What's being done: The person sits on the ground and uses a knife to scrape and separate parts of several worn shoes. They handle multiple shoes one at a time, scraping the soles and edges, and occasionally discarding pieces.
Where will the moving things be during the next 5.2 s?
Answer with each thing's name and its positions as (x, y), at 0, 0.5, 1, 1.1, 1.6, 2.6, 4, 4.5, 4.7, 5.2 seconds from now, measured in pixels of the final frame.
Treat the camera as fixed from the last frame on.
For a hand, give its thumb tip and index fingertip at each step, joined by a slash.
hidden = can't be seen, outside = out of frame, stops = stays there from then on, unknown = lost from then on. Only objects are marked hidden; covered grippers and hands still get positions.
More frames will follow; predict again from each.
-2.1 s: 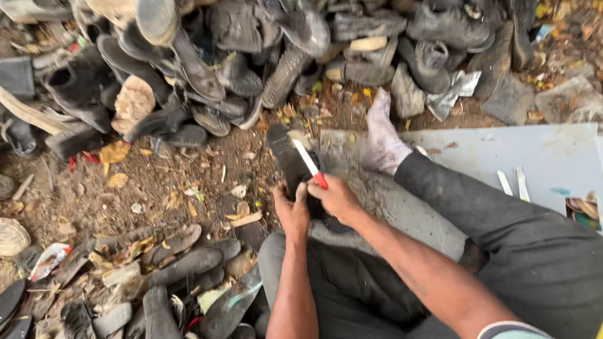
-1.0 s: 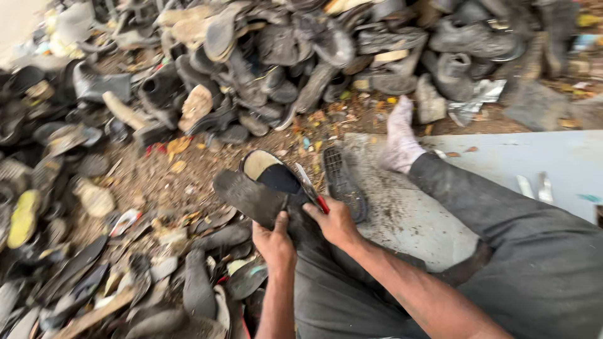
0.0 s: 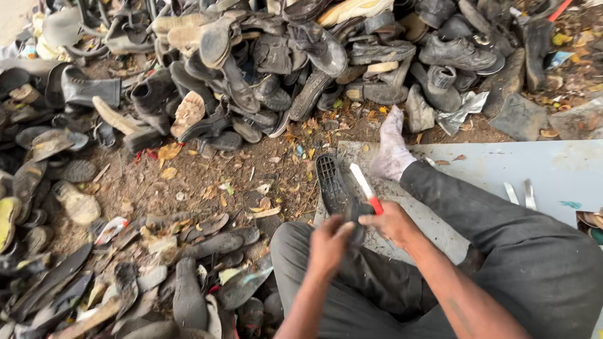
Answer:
red-handled knife: (367, 189) (406, 198) (417, 176) (421, 181) (413, 181) (369, 79) (396, 195) (367, 178) (380, 194) (376, 191)
black rubber sole with grid pattern: (334, 188) (346, 187) (333, 201) (205, 174) hidden hidden hidden hidden hidden hidden
worn dusty black shoe: (319, 48) (319, 48) (319, 48) (319, 48) (319, 48) (325, 57) (371, 172) (365, 172) (367, 171) (368, 166)
left hand: (339, 229)/(339, 227) (339, 188)/(321, 181) (311, 206)/(310, 186) (241, 192)/(237, 179) (309, 164)/(310, 167) (341, 161)/(336, 161) (373, 191)/(354, 177) (367, 185)/(355, 182) stops
right hand: (367, 217)/(370, 212) (402, 214)/(404, 207) (408, 193)/(408, 187) (414, 194)/(413, 189) (413, 195)/(410, 203) (351, 93)/(354, 100) (400, 208)/(401, 202) (378, 193)/(379, 190) (385, 206)/(387, 199) (378, 199)/(379, 202)

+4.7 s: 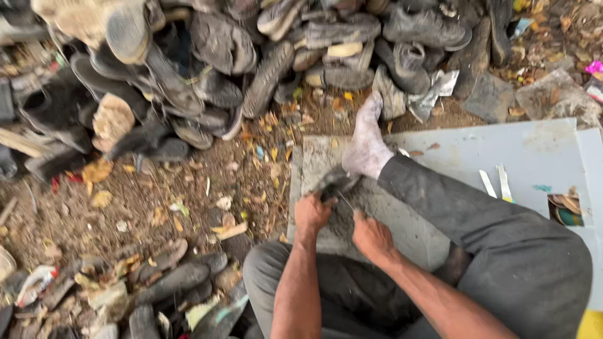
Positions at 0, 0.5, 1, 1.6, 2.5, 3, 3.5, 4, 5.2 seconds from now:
red-handled knife: (350, 206) (344, 200) hidden hidden hidden (368, 276) (401, 224) (378, 237) (355, 111)
worn dusty black shoe: (334, 186) (333, 180) (335, 183) (336, 185) (356, 202) (370, 208) (371, 200) (369, 201) (356, 196)
left hand: (335, 197)/(322, 194) (333, 195)/(321, 193) (332, 193)/(321, 190) (331, 191)/(321, 188) (349, 199)/(341, 202) (366, 202)/(351, 195) (367, 211)/(359, 216) (361, 213)/(355, 222) (358, 218)/(351, 224)
right hand: (357, 219)/(357, 210) (347, 210)/(348, 212) (341, 218)/(338, 219) (337, 228)/(334, 228) (369, 250)/(366, 245) (378, 283)/(379, 286) (407, 237)/(408, 241) (383, 245)/(386, 245) (345, 129)/(348, 131)

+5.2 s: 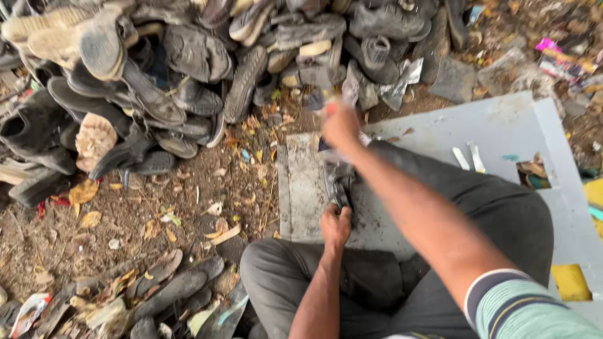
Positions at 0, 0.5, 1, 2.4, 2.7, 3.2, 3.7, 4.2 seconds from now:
red-handled knife: (331, 107) (344, 193) hidden hidden hidden (369, 259) (361, 208) (349, 207)
worn dusty black shoe: (338, 186) (338, 187) (344, 191) (351, 199) (356, 202) (353, 208) (313, 197) (304, 197)
dark fabric scrap: (315, 99) (315, 145) stops
left hand: (345, 210)/(339, 217) (343, 206)/(340, 212) (345, 207)/(344, 214) (343, 205)/(344, 207) (346, 203)/(348, 205) (351, 222)/(352, 221) (345, 192)/(342, 187) (337, 184)/(332, 181)
right hand: (323, 125)/(325, 127) (349, 221)/(346, 214) (371, 229)/(372, 231) (360, 241)/(356, 246) (359, 234)/(355, 243) (370, 248)/(363, 251) (363, 211)/(362, 216) (349, 209)/(353, 211)

